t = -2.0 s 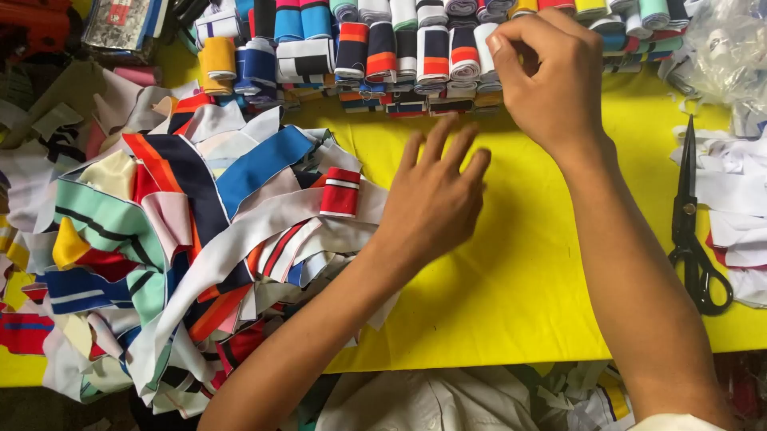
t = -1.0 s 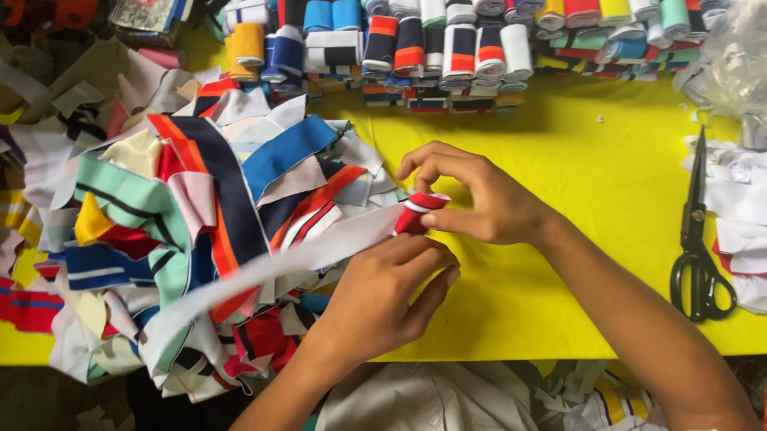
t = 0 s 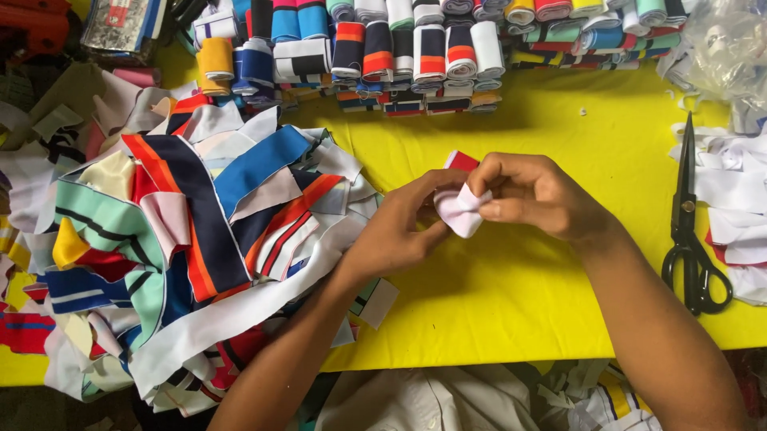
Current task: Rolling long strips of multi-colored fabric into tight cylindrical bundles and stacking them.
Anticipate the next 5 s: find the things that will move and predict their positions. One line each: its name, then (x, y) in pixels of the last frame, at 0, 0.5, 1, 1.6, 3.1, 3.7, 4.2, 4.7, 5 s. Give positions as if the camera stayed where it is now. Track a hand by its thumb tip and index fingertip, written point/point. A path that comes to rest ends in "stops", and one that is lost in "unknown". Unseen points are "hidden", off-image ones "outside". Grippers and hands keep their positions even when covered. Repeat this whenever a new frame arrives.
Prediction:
red fabric strip with white stripe and white end: (460, 192) (460, 192) (479, 171) (464, 195) (450, 182) (455, 194) (454, 202) (449, 181) (448, 182)
left hand: (449, 225)/(472, 178) (442, 228)/(477, 222) (476, 235)/(487, 228) (451, 212)/(456, 171) (437, 193)/(441, 171) (432, 200)/(445, 180) (432, 218)/(448, 195) (442, 196)/(439, 158) (443, 196)/(441, 162)
right hand: (481, 207)/(476, 201) (472, 189)/(478, 169) (486, 168)/(487, 147) (478, 177)/(469, 168) (461, 191)/(454, 170) (474, 192)/(463, 182) (477, 198)/(462, 198) (464, 186)/(450, 167) (466, 189)/(456, 168)

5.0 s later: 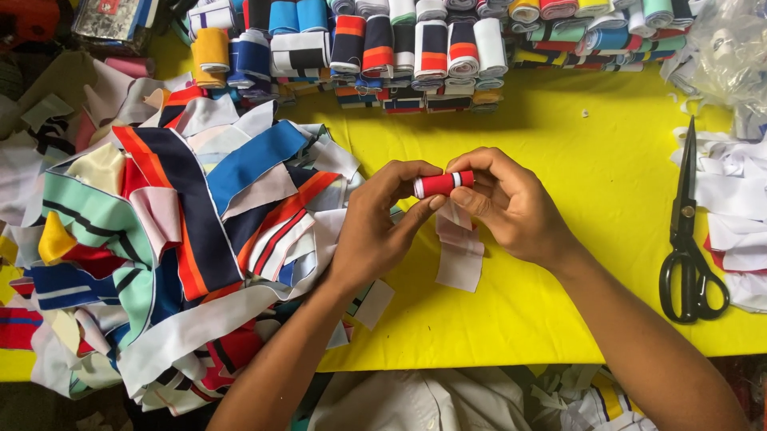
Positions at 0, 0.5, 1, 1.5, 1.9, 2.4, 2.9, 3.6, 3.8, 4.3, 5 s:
red fabric strip with white stripe and white end: (443, 184) (442, 186) (446, 185) (439, 182) (430, 194) (440, 183) (440, 186) (444, 195) (437, 197) (434, 192) (439, 185)
left hand: (438, 199)/(437, 164) (435, 202)/(434, 174) (429, 190)/(437, 163) (436, 198)/(428, 163) (450, 216)/(423, 144) (429, 194)/(426, 169) (430, 196)/(429, 174) (421, 202)/(438, 182) (412, 197)/(441, 176) (427, 198)/(413, 138) (425, 198)/(428, 173)
right hand: (461, 192)/(452, 171) (455, 196)/(444, 176) (460, 195)/(455, 172) (462, 186)/(453, 150) (444, 197)/(429, 182) (457, 191)/(446, 177) (457, 197)/(447, 184) (461, 201)/(450, 176) (462, 196)/(454, 177) (446, 205)/(444, 171) (451, 197)/(445, 174)

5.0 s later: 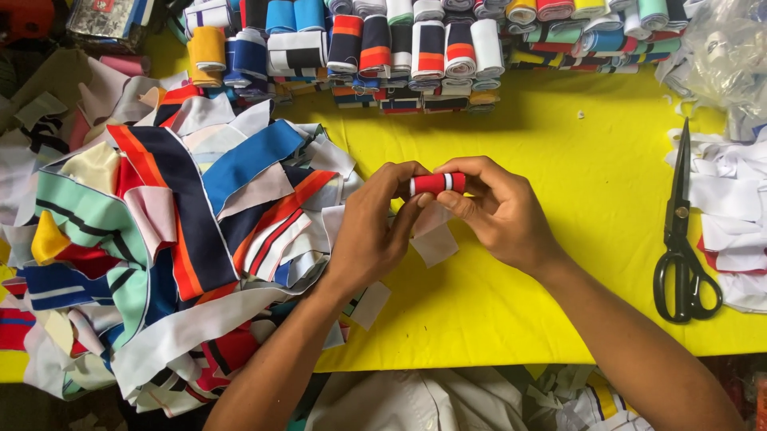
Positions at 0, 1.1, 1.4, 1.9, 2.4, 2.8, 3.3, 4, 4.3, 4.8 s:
left hand: (423, 197)/(426, 172) (415, 191)/(420, 171) (418, 194)/(419, 177) (426, 190)/(428, 169) (429, 190)/(432, 169) (431, 194)/(435, 162) (424, 188)/(428, 152) (444, 208)/(431, 140) (436, 190)/(426, 147) (424, 191)/(427, 158)

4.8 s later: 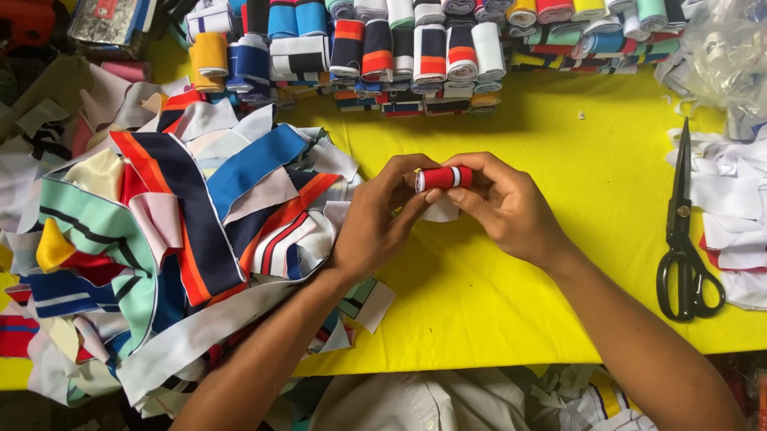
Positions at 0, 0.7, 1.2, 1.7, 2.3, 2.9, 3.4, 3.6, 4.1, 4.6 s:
red fabric strip with white stripe and white end: (443, 178) (442, 186) (440, 180) (447, 176) (512, 99) (506, 95) (506, 97) stops
left hand: (430, 194)/(433, 162) (428, 193)/(429, 164) (438, 198)/(434, 174) (448, 199)/(437, 165) (494, 185)/(495, 143) (506, 165)/(493, 120) (506, 165)/(491, 123) (505, 165)/(490, 125) (434, 251)/(439, 233) (178, 341)/(180, 332)
right hand: (455, 194)/(444, 166) (465, 186)/(452, 175) (453, 187)/(465, 141) (455, 184)/(458, 156) (516, 94)/(541, 85) (506, 85)/(513, 84) (518, 88)/(510, 83) (520, 90)/(511, 84) (502, 140)/(496, 141) (269, 307)/(258, 301)

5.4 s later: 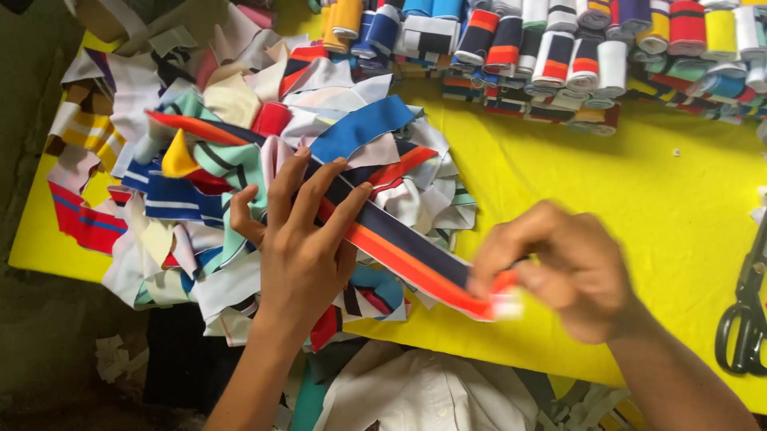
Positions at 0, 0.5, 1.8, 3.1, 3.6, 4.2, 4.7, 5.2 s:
navy and orange fabric strip with white ends: (366, 227) (412, 234) (525, 217) stops
left hand: (341, 212)/(365, 190) (497, 307)/(515, 286) (563, 127)/(590, 144) (552, 169)/(563, 153) (530, 183)/(556, 171) (542, 172)/(558, 154) (545, 173)/(555, 163) (540, 174)/(556, 160)
right hand: (516, 267)/(500, 266) (643, 176)/(633, 175) (514, 212)/(523, 231) (559, 180)/(561, 163) (572, 183)/(568, 177) (559, 180)/(560, 162) (559, 179)/(557, 167) (565, 177)/(563, 162)

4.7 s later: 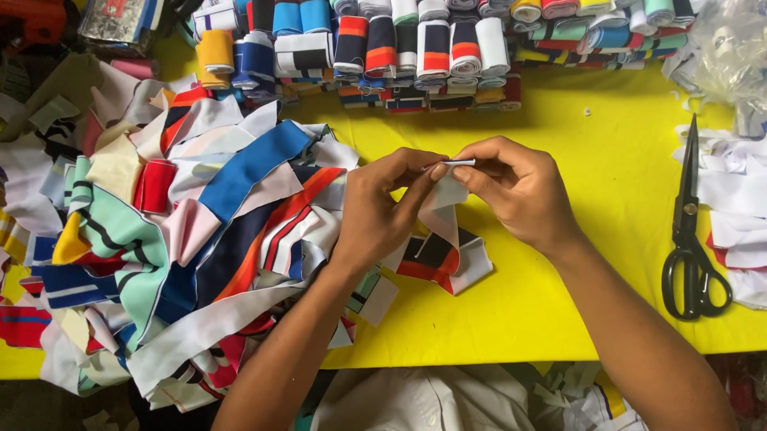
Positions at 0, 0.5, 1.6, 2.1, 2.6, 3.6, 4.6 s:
left hand: (438, 173)/(445, 160) (432, 175)/(442, 158) (437, 176)/(443, 146) (432, 170)/(441, 151) (411, 162)/(435, 155) (437, 172)/(445, 153) (434, 180)/(443, 164)
right hand: (461, 172)/(458, 159) (464, 170)/(460, 155) (462, 172)/(456, 167) (467, 171)/(464, 158) (483, 170)/(470, 160) (460, 174)/(456, 154) (480, 171)/(465, 157)

